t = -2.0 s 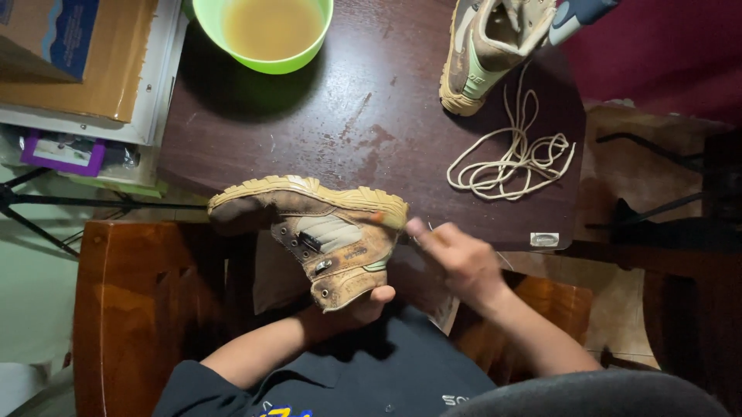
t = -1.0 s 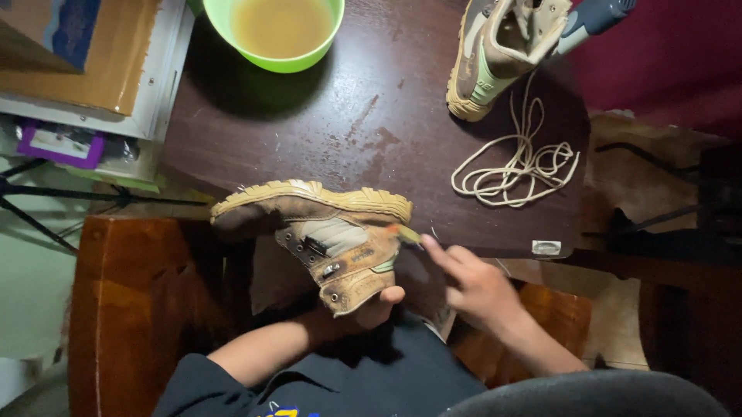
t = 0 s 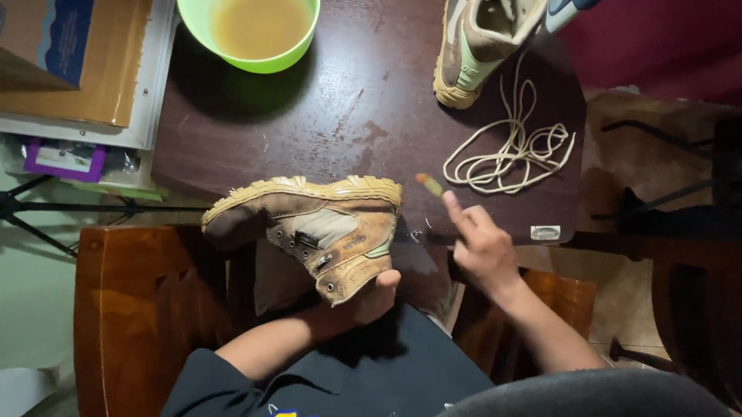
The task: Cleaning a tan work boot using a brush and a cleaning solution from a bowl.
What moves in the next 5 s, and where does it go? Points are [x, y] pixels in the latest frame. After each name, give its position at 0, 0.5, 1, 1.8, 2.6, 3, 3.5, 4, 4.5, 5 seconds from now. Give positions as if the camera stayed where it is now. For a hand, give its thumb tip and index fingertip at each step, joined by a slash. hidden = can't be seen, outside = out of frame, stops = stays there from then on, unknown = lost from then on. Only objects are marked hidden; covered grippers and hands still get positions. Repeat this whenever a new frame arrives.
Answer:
yellow toothbrush with orange tip: [444, 196] [433, 195] [435, 190] [411, 210] [407, 206] [406, 218] [389, 234] [368, 252] [359, 260] [365, 225]
left hand: [392, 271]/[384, 260] [393, 266]/[382, 267] [394, 265]/[387, 256] [399, 273]/[409, 239] [321, 294]/[360, 257] [360, 290]/[362, 254] stops
right hand: [458, 244]/[439, 205] [450, 242]/[431, 203] [457, 228]/[438, 192] [449, 239]/[423, 201] [444, 250]/[411, 206] [441, 267]/[405, 224] [424, 281]/[390, 243] [406, 288]/[365, 257] [402, 287]/[358, 261] [411, 266]/[362, 230]

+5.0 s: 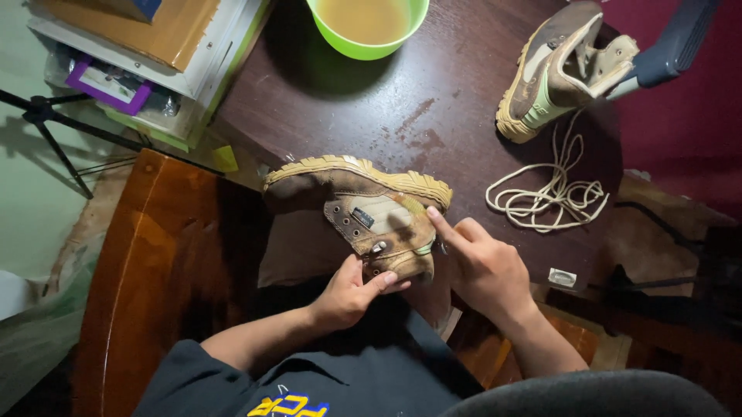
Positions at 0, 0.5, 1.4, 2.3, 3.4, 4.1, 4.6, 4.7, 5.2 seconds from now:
tan work boot: [371, 213] [370, 211] [375, 188] [368, 181] [365, 186] [366, 188] [368, 192] [368, 191] [375, 190]
yellow toothbrush with orange tip: [425, 212] [520, 212] [430, 203] [422, 193] [423, 206] [420, 207] [427, 212] [436, 211] [433, 219]
left hand: [402, 268]/[406, 245] [416, 267]/[412, 252] [414, 216]/[421, 196] [419, 213]/[418, 195] [420, 222]/[418, 211] [421, 222]/[410, 224] [417, 226]/[416, 224] [414, 227]/[415, 222] [427, 234]/[422, 234]
right hand: [457, 261]/[425, 215] [526, 240]/[524, 204] [479, 230]/[441, 211] [471, 202]/[426, 198] [473, 212]/[432, 213] [467, 216]/[429, 216] [476, 218]/[435, 217] [479, 221]/[438, 218] [488, 232]/[442, 223]

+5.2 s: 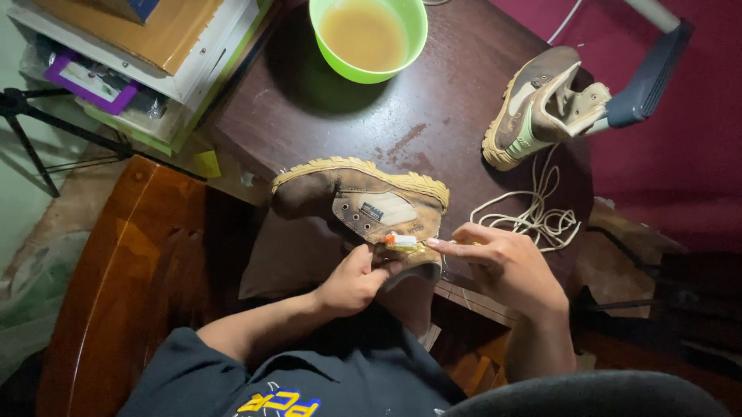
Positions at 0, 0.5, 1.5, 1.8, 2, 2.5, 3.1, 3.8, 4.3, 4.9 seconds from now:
tan work boot: [371, 213] [340, 217] [342, 210] [352, 212] [356, 210] [378, 229] [378, 222] [405, 233] [390, 238] [380, 233]
yellow toothbrush with orange tip: [425, 243] [477, 257] [444, 254] [463, 221] [477, 198] [457, 231] [467, 239] [453, 242] [444, 241] [456, 220]
left hand: [420, 258]/[414, 257] [372, 286]/[394, 269] [389, 263]/[381, 279] [389, 265]/[391, 252] [396, 264]/[388, 248] [401, 259]/[402, 248] [455, 298]/[425, 257] [451, 275]/[441, 253] [429, 271]/[419, 246] [416, 264]/[420, 232]
right hand: [476, 258]/[434, 249] [519, 300]/[485, 252] [491, 275]/[448, 252] [482, 251]/[459, 223] [488, 238]/[475, 204] [440, 251]/[491, 194] [476, 249]/[470, 214] [458, 276]/[458, 247] [469, 289]/[449, 248] [473, 278]/[456, 231]

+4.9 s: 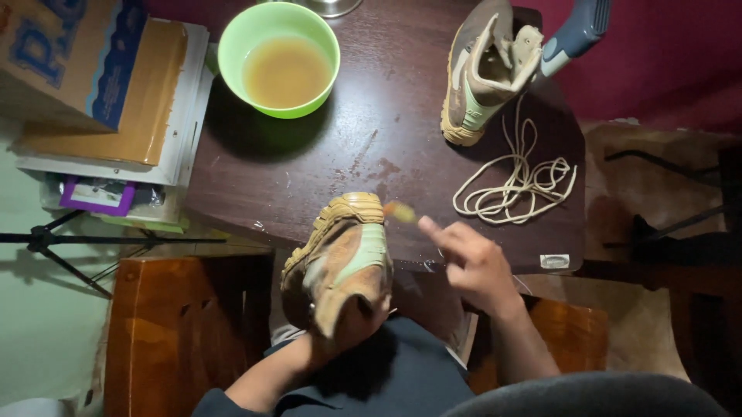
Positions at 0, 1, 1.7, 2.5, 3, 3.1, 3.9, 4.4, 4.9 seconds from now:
tan work boot: [341, 262] [334, 261] [324, 256] [308, 246] [323, 243] [325, 241] [329, 258] [344, 256] [358, 244]
yellow toothbrush with orange tip: [419, 220] [403, 242] [390, 275] [377, 242] [362, 247] [377, 217] [383, 200] [392, 208] [410, 230]
left hand: [387, 279]/[378, 247] [334, 282]/[320, 240] [305, 279]/[306, 224] [280, 243]/[288, 252] [292, 243]/[302, 251] [298, 241]/[310, 247] [334, 257]/[339, 204] [362, 279]/[345, 218] [373, 270]/[358, 217]
right hand: [457, 271]/[419, 232] [432, 269]/[408, 246] [412, 294]/[393, 273] [396, 274]/[381, 252] [398, 265]/[370, 246] [406, 253]/[380, 231] [412, 236]/[384, 218] [426, 253]/[392, 216] [450, 252]/[424, 226]

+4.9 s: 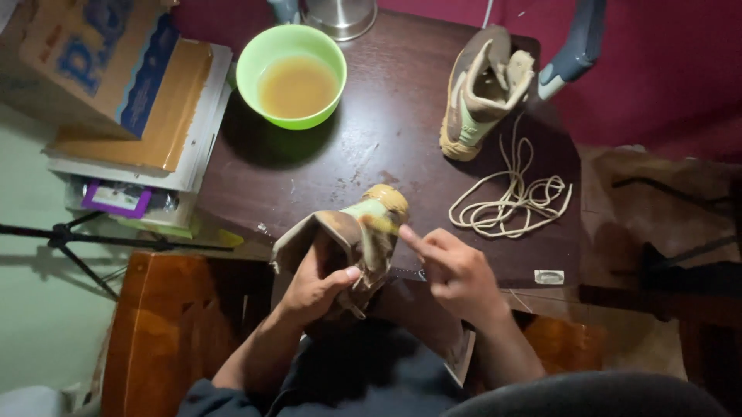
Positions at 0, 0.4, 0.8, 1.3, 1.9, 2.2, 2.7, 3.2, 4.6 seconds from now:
tan work boot: [348, 243] [345, 247] [355, 239] [356, 236] [356, 241] [361, 237] [356, 234] [356, 233] [371, 214]
yellow toothbrush with orange tip: [397, 231] [423, 220] [406, 226] [401, 212] [414, 198] [409, 169] [384, 231] [374, 232] [451, 157]
left hand: [359, 267]/[350, 219] [352, 262]/[338, 212] [363, 227]/[360, 231] [361, 215]/[372, 207] [358, 220]/[351, 206] [343, 214]/[327, 214] [332, 198]/[328, 213] [329, 199]/[325, 215] [358, 284]/[342, 288]
right hand: [435, 254]/[409, 227] [437, 252]/[428, 224] [378, 292]/[418, 226] [385, 258]/[416, 209] [366, 256]/[445, 208] [403, 238]/[449, 172] [395, 293]/[392, 237] [391, 303]/[379, 241] [430, 197]/[468, 146]

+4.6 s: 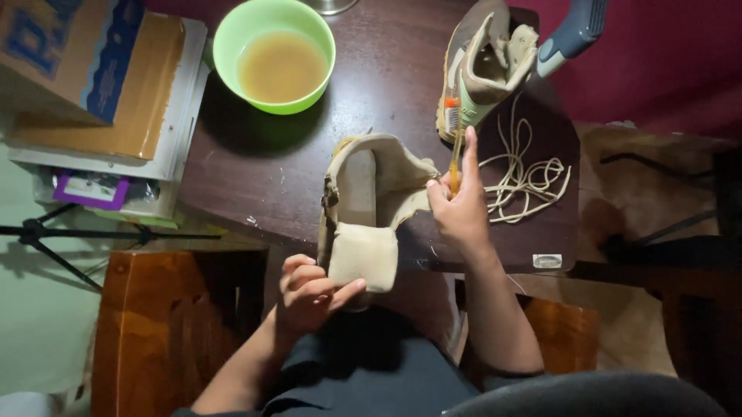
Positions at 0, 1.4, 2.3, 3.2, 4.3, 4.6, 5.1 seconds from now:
tan work boot: [371, 208] [356, 216] [360, 215] [354, 203] [342, 204] [345, 202] [353, 200]
yellow toothbrush with orange tip: [454, 145] [347, 288] [419, 219] [389, 191] hidden hidden hidden
left hand: [359, 282]/[343, 288] [347, 287]/[321, 237] [327, 284]/[327, 232] [329, 218]/[283, 166] [347, 228]/[318, 186] stops
right hand: [432, 187]/[472, 132] [401, 301]/[353, 278] [456, 254]/[421, 223] [428, 186]/[418, 196] [380, 189]/[373, 186] [385, 183]/[380, 186] [412, 171]/[402, 177]

